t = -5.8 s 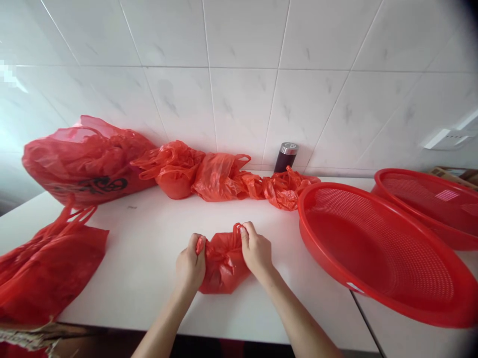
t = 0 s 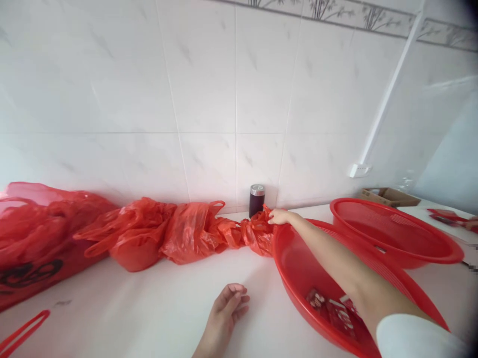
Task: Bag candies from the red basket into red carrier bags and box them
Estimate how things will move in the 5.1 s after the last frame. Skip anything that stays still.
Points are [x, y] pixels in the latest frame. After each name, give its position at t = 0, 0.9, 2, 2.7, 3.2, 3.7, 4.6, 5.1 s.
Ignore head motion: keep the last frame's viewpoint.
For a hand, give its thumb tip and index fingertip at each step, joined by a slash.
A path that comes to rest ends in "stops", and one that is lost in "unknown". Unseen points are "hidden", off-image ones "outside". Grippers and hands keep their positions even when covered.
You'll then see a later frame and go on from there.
red plastic carrier bag: [261, 224] [230, 305] outside [204, 333] outside outside outside outside
bunch of red candy packets: [332, 310] [332, 310] [332, 310] [332, 310] [332, 310] [327, 301] outside outside
left hand: [240, 290]/[242, 292] [194, 327]/[196, 313] outside/[196, 350] outside outside outside outside/[215, 330] outside/[192, 335]
right hand: [264, 212]/[264, 209] [292, 298]/[295, 285] [252, 345]/[249, 345] [280, 302]/[265, 290] [342, 290]/[327, 253] [324, 319]/[308, 296] outside [336, 287]/[337, 271]

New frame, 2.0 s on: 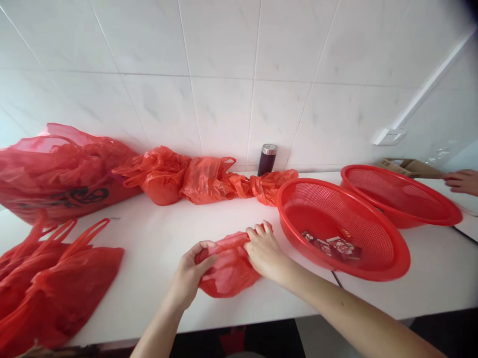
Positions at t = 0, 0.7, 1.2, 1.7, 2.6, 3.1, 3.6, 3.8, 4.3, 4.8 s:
red plastic carrier bag: [228, 266] [217, 242] [234, 273] [245, 276] [253, 286] [249, 274] [249, 272] [249, 274] [238, 275] [237, 233]
bunch of red candy packets: [329, 246] [329, 246] [329, 246] [314, 235] [253, 263] [250, 270] [250, 270] [250, 270] [250, 270] hidden
red candy packets: hidden hidden hidden hidden [319, 235] [319, 235] [312, 228] [313, 203] [235, 274] hidden
left hand: [215, 254]/[211, 248] [157, 267]/[177, 254] [186, 277]/[195, 255] [203, 272]/[210, 252] [225, 279]/[225, 239] [217, 279]/[209, 239] [197, 278]/[191, 247] [204, 290]/[202, 284] [187, 279]/[179, 298] [188, 198]/[183, 173]
right hand: [251, 253]/[249, 253] [276, 229]/[265, 223] [329, 229]/[325, 205] [308, 248]/[299, 234] [265, 268]/[248, 255] [325, 229]/[329, 220] [314, 222]/[314, 223] [304, 215]/[301, 211] [295, 240]/[280, 225] [283, 180]/[278, 171]

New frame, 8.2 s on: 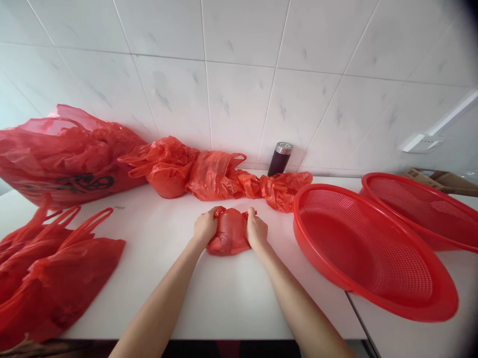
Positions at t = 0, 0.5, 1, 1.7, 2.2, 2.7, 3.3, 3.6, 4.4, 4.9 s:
red plastic carrier bag: [229, 232] [229, 232] [229, 232] [230, 238] [230, 237] [228, 231] [230, 237] [188, 235] [92, 264] [92, 264]
left hand: [216, 218]/[222, 209] [214, 218]/[220, 211] [215, 211]/[218, 207] [217, 223]/[219, 206] [222, 212]/[226, 219] [209, 210]/[210, 223] [227, 223]/[224, 220] [191, 221]/[181, 229] [141, 309]/[139, 291] [154, 286]/[156, 275]
right hand: [250, 215]/[245, 220] [252, 219]/[250, 214] [247, 214]/[249, 213] [242, 218]/[242, 214] [246, 212]/[248, 213] [257, 209]/[257, 210] [249, 211]/[251, 208] [255, 209]/[261, 200] [248, 215]/[253, 207] [250, 206]/[250, 201]

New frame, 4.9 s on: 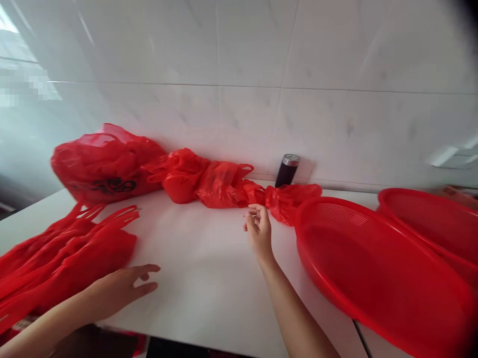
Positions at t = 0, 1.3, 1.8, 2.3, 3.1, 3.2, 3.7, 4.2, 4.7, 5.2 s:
red plastic carrier bag: hidden hidden hidden [266, 201] [234, 262] [231, 264] [238, 255] [248, 256] [258, 274] [255, 264]
red plastic basket: [433, 224] [465, 232] outside [381, 276] [378, 239] stops
red plastic basket: [385, 273] [385, 273] [442, 260] outside stops
left hand: [156, 281]/[160, 272] [304, 262]/[300, 257] [366, 286]/[354, 257] [272, 227]/[275, 221] [203, 268]/[213, 257] [205, 262]/[210, 252] [191, 245]/[195, 246] [195, 249]/[198, 243] [238, 255]/[245, 250] [219, 259]/[228, 268]
right hand: [249, 214]/[250, 210] [457, 255]/outside outside outside [260, 250]/[259, 243] [245, 243]/[249, 234] [294, 236]/[296, 235] [336, 257]/[334, 245] [263, 260]/[264, 265] [286, 271]/[281, 235]

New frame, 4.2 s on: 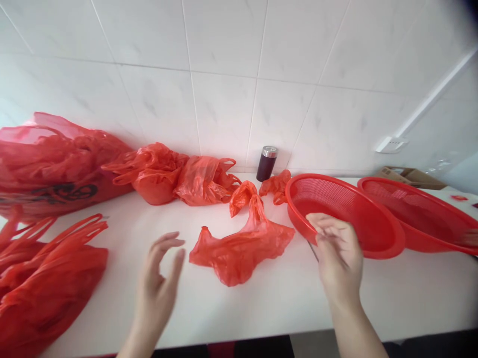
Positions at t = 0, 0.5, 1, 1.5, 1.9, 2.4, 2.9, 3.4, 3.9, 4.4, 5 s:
red plastic carrier bag: [239, 249] [249, 264] [245, 255] [256, 238] [245, 254] [254, 301] [255, 311] [258, 294] [262, 295] [245, 286] [253, 256]
red plastic basket: [344, 215] [344, 215] [344, 215] [344, 215] [344, 215] [333, 205] [343, 233] stops
bunch of red candy packets: [335, 228] [335, 228] [335, 228] [335, 228] [335, 228] [335, 228] [315, 237] [331, 241] [260, 251] [249, 270] hidden
left hand: [183, 252]/[185, 245] [227, 250]/[234, 243] [209, 257]/[219, 264] [235, 247]/[233, 254] [188, 256]/[211, 235] [199, 283]/[219, 256] [207, 301]/[223, 275] [211, 279]/[218, 255] [230, 272]/[242, 246] [200, 270]/[209, 245] [174, 230]/[179, 231]
right hand: [316, 235]/[315, 225] [253, 249]/[254, 254] [274, 255]/[266, 224] [261, 256]/[251, 252] [278, 273]/[262, 236] [318, 237]/[314, 224] [316, 261]/[305, 231] [329, 242]/[322, 237] [267, 270]/[255, 259] [278, 292]/[254, 267] [349, 202]/[344, 196]

